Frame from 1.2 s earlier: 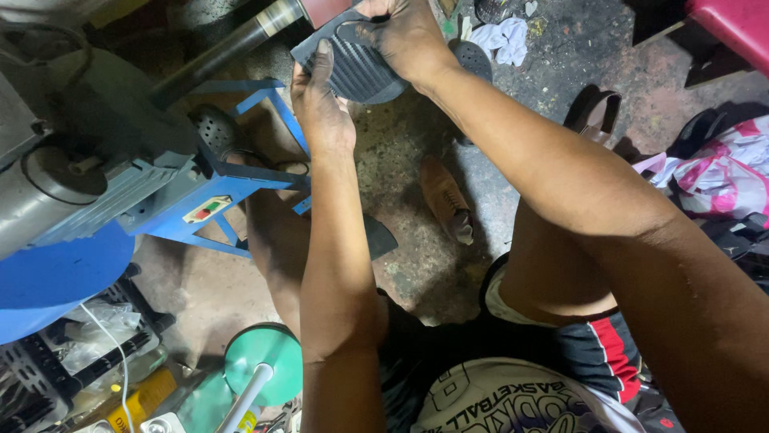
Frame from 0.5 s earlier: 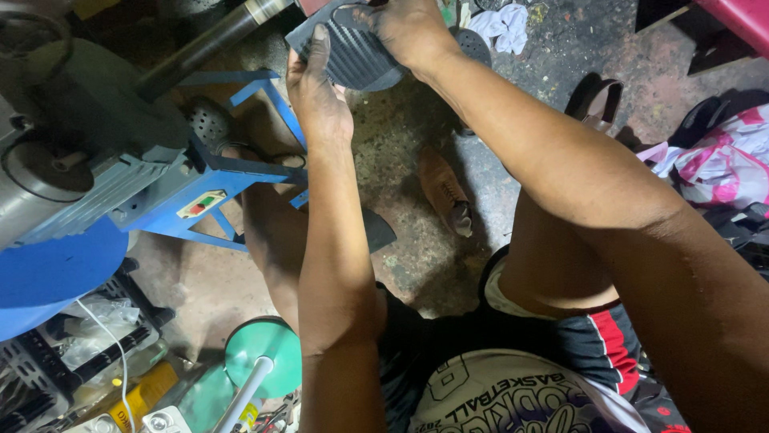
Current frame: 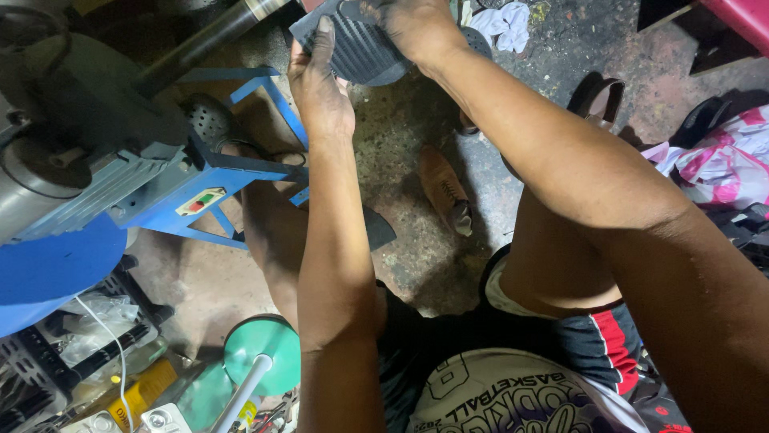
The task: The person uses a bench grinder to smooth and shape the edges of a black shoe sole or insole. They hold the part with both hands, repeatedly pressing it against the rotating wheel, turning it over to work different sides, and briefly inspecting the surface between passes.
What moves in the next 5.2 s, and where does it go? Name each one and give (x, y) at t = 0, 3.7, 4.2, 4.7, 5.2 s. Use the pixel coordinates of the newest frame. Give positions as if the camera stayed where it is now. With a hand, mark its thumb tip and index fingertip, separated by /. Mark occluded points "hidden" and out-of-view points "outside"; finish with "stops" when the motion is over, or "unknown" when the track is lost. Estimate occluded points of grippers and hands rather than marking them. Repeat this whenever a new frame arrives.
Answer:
black rubber sole piece: (354, 43) (381, 65) (368, 130) (351, 117) (330, 85)
left hand: (324, 29)/(323, 16) (335, 45)/(341, 49) (344, 75)/(362, 72) (319, 89)/(355, 68) (307, 83)/(314, 74)
right hand: (382, 9)/(385, 8) (401, 7)/(389, 26) (362, 74)/(335, 56) (365, 61)/(354, 57) (348, 56)/(331, 41)

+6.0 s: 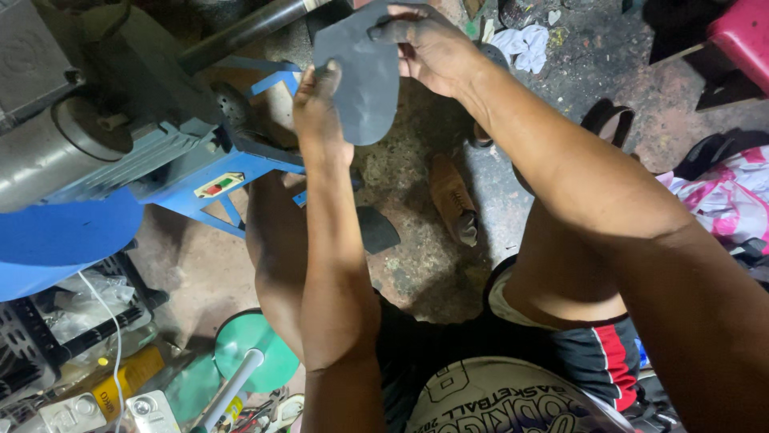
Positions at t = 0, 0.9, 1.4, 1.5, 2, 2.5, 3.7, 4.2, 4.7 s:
black rubber sole piece: (359, 72) (326, 56) (326, 53) (324, 54) (337, 50) (340, 51) (361, 57) (400, 96) (408, 85)
left hand: (330, 63)/(337, 49) (309, 94)/(313, 84) (306, 88)/(307, 69) (309, 83)/(308, 65) (325, 89)/(323, 73) (326, 87)/(326, 70) (347, 95)/(336, 78) (385, 118)/(368, 95) (417, 123)/(409, 132)
right hand: (379, 36)/(366, 15) (356, 29)/(338, 20) (356, 33)/(348, 27) (358, 27)/(350, 19) (374, 34)/(358, 22) (359, 31)/(349, 23) (380, 36)/(373, 34) (406, 100)/(398, 89) (422, 95)/(442, 89)

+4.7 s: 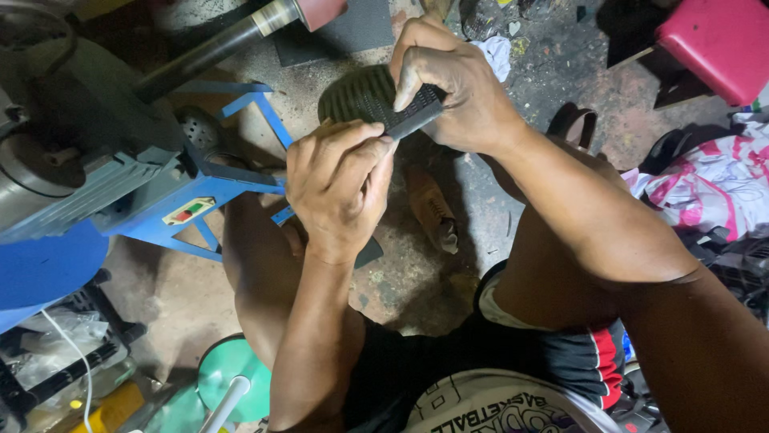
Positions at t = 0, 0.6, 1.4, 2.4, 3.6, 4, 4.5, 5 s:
black rubber sole piece: (379, 102) (376, 108) (373, 111) (410, 113) hidden hidden hidden (290, 136)
left hand: (391, 138)/(382, 146) (395, 137)/(386, 130) (368, 129)/(354, 124) (391, 131)/(380, 112) (277, 216)/(269, 209) (264, 220)/(260, 215) (264, 228)/(262, 223) (273, 141)/(270, 135)
right hand: (394, 111)/(412, 104) (380, 111)/(398, 104) (383, 103)/(398, 102) (418, 99)/(420, 85) (242, 210)/(242, 196) (231, 230)/(230, 216) (244, 210)/(239, 194) (288, 101)/(281, 75)

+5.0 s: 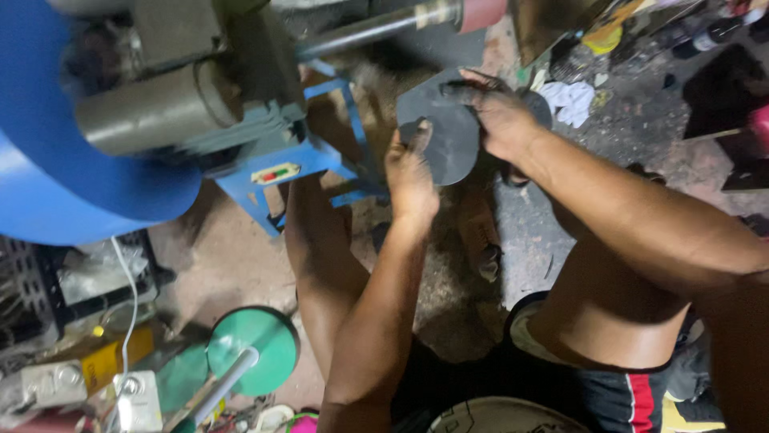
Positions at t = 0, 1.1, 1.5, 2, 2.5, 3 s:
black rubber sole piece: (439, 126) (492, 119) (492, 127) (473, 173) (482, 152) (448, 214)
black rubber sole piece: (381, 236) (381, 236) (381, 236) (381, 236) (439, 206) (500, 174)
left hand: (426, 125)/(423, 119) (472, 116)/(476, 105) (470, 118)/(470, 110) (457, 144)/(447, 153) (474, 151)/(458, 156) (456, 192)/(441, 180)
right hand: (451, 95)/(451, 73) (515, 93)/(511, 79) (523, 93)/(518, 82) (459, 230)/(457, 230) (433, 247)/(432, 240) (518, 169)/(518, 152)

